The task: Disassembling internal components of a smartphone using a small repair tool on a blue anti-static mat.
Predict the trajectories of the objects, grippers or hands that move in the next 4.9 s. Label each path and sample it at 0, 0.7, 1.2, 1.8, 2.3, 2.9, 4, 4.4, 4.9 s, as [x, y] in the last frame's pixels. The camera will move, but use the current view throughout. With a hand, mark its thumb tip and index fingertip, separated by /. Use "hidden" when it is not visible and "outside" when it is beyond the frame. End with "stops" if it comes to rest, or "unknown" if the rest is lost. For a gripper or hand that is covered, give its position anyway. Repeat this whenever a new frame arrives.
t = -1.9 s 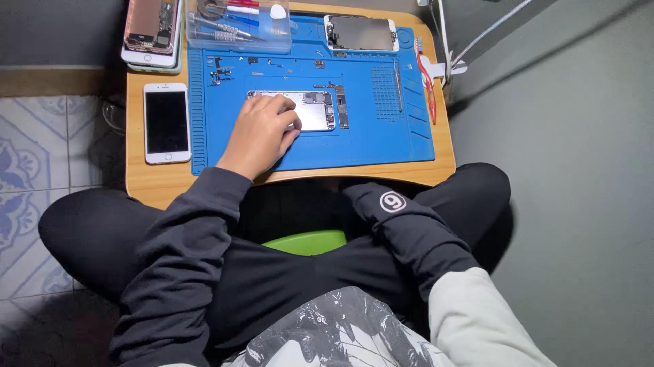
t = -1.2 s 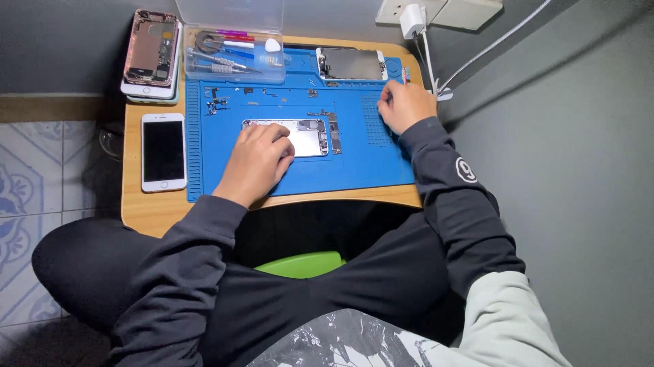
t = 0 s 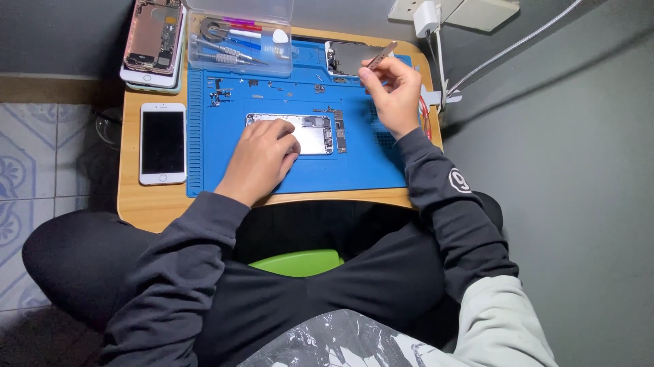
curved metal tweezers: [379, 59] [341, 62] [339, 61] [361, 90] [353, 140] [368, 134] [360, 145] [353, 156] [351, 159]
left hand: [295, 152]/[293, 152] [295, 154]/[297, 151] [292, 153]/[295, 152] [295, 152]/[297, 147] [306, 144]/[311, 143] [298, 139]/[302, 139] [306, 147]/[305, 143] stops
right hand: [362, 69]/[362, 64] [325, 61]/[324, 71] [322, 62]/[322, 75] [341, 90]/[336, 93] [330, 141]/[328, 139] [343, 131]/[341, 130] [328, 144]/[331, 142] [328, 149]/[325, 152] [329, 148]/[324, 153]

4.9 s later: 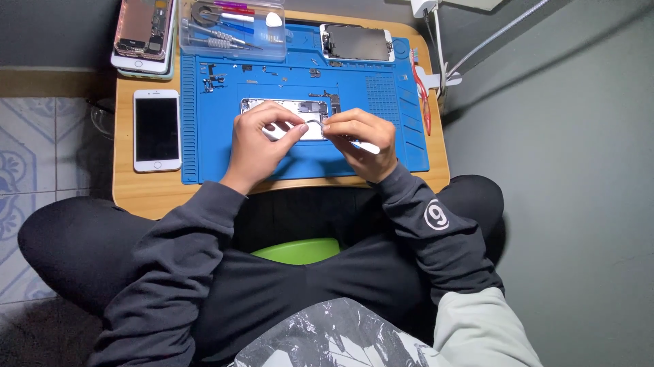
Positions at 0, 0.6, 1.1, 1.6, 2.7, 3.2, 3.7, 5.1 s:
curved metal tweezers: [348, 139] [348, 138] [348, 135] [352, 119] [339, 119] [341, 122] stops
right hand: [326, 129]/[320, 133] [325, 130]/[320, 135] [323, 131]/[321, 132] [328, 119]/[326, 118] [321, 124]/[318, 124] [323, 123]/[320, 123] [321, 123]/[318, 123] [319, 128]/[316, 129]

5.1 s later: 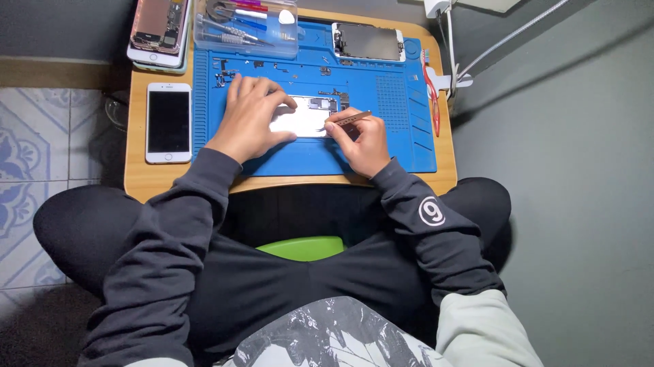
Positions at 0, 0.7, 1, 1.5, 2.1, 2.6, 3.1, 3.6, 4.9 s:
curved metal tweezers: [347, 120] [338, 129] [336, 130] [336, 129] [336, 129] [336, 129] [336, 129] [336, 130] [391, 85]
left hand: [292, 136]/[291, 110] [290, 131]/[289, 134] [292, 127]/[287, 134] [296, 125]/[287, 134] [294, 124]/[288, 134] [292, 125]/[288, 133] [288, 122]/[286, 134] [288, 122]/[288, 135] [290, 126]/[289, 130]
right hand: [328, 122]/[325, 123] [321, 129]/[318, 129] [318, 130]/[316, 129] [318, 129]/[316, 128] [318, 128]/[316, 128] [318, 128]/[315, 128] [318, 130]/[318, 131] [319, 131]/[318, 131] [387, 89]/[393, 66]

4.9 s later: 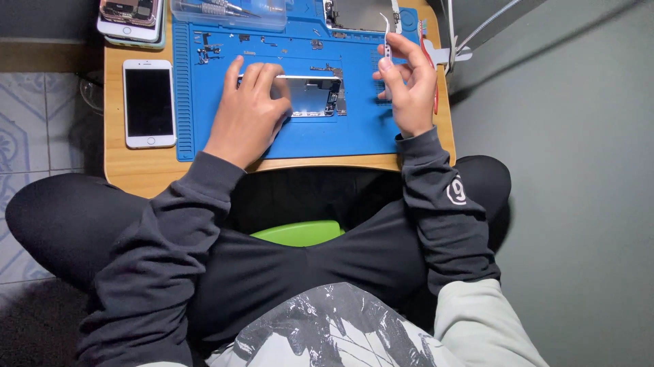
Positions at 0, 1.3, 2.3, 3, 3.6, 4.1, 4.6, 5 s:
curved metal tweezers: [387, 56] [399, 60] [401, 68] stops
red and white toothbrush: [429, 56] [429, 56] [432, 54] [424, 47] [419, 51] [415, 49] [399, 39] [399, 39]
right hand: [384, 61]/[389, 35] [400, 56]/[400, 51] [426, 60]/[429, 55] [425, 58]/[427, 55] [423, 57]/[425, 58] [429, 42]/[422, 44] [393, 43]/[391, 45] [294, 5]/[290, 0]

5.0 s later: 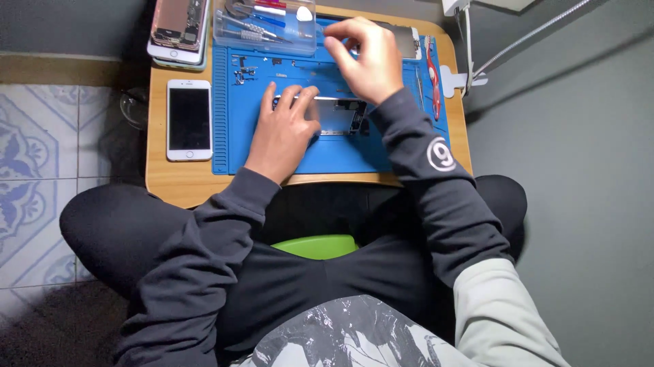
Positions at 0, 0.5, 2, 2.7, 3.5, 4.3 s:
blue plastic pry tool: [271, 20] [271, 20] [342, 110] [342, 110] [339, 111] [346, 110]
left hand: [312, 123]/[310, 133] [308, 128]/[310, 136] [314, 124]/[310, 131] [308, 123]/[306, 136] [308, 123]/[305, 136] [322, 138]/[309, 132]
right hand: [328, 38]/[324, 33] [280, 23]/[288, 21] [336, 120]/[352, 101] [332, 120]/[350, 105] [331, 120]/[349, 105] [334, 119]/[356, 103]

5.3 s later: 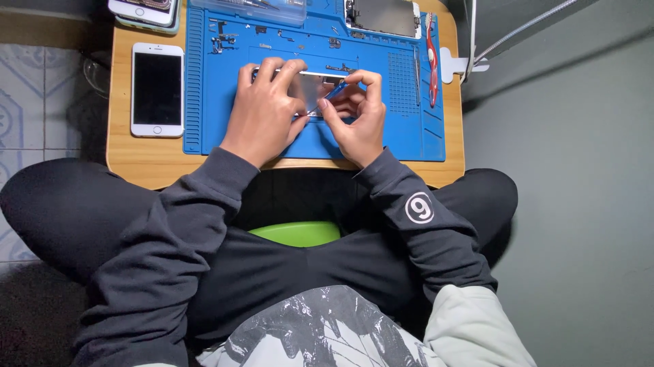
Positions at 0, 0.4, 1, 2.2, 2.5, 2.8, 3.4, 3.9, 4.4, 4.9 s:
blue plastic pry tool: [336, 91] [337, 91] [330, 92] [316, 89] [315, 87] hidden hidden hidden hidden hidden
left hand: [308, 116]/[296, 115] [305, 119]/[294, 113] [298, 109]/[292, 117] [298, 105]/[298, 115] stops
right hand: [321, 100]/[346, 85] [321, 101]/[348, 84] [318, 101]/[339, 85] [309, 100]/[322, 80] [312, 96]/[320, 79] [316, 76]/[320, 80] [312, 73]/[321, 78] [310, 79]/[314, 78] stops

